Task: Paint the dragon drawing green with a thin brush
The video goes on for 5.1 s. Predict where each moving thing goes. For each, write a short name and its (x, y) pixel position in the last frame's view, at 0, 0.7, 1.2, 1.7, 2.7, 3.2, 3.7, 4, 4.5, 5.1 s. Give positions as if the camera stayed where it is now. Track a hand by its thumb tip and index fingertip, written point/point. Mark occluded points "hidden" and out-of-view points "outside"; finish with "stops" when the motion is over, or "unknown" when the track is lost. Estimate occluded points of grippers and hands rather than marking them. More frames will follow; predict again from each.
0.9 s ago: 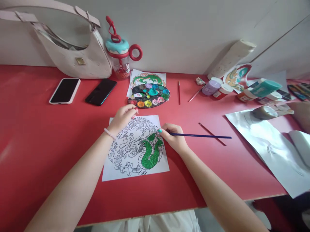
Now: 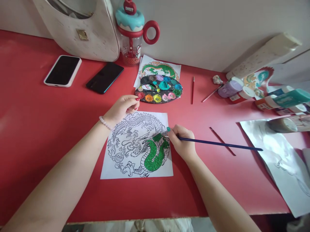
long dark blue paintbrush: (213, 143) (214, 144) (214, 142) (215, 142) (216, 144) (214, 145) (217, 145) (218, 148) (214, 144) (216, 145)

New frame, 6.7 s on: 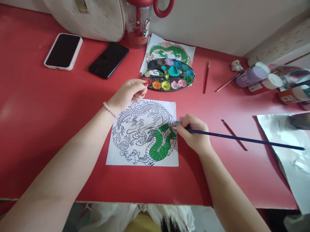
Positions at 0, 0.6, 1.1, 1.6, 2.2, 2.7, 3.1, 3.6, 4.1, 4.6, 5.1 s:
long dark blue paintbrush: (237, 138) (233, 141) (232, 142) (231, 143) (234, 141) (232, 141) (233, 141) (233, 140) (232, 138) stops

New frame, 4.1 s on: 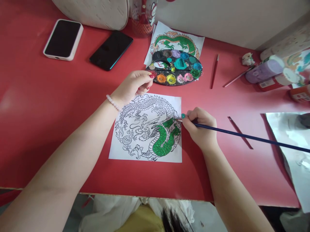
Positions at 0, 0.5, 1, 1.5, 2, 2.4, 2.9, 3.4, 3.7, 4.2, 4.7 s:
long dark blue paintbrush: (243, 135) (242, 135) (241, 135) (240, 134) (240, 132) (239, 130) (238, 129) (237, 127) stops

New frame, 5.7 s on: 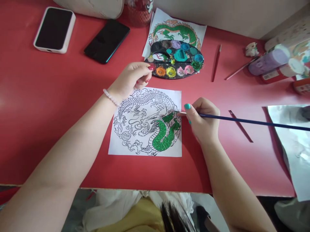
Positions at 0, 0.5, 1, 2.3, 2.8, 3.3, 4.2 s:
long dark blue paintbrush: (243, 121) (242, 112) (241, 113) (234, 88) (229, 79) (235, 80) (238, 126)
right hand: (185, 104)/(192, 115) (183, 103)/(193, 118) (183, 104)/(195, 119) (219, 63)/(219, 73) (212, 58)/(212, 71) (220, 57)/(217, 70) (185, 109)/(197, 119)

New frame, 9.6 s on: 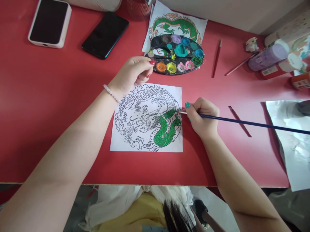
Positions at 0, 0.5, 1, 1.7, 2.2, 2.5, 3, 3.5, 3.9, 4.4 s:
long dark blue paintbrush: (244, 122) (243, 126) (244, 124) (241, 127) (238, 125) (236, 124) (241, 121) (241, 121) (240, 121) (245, 121)

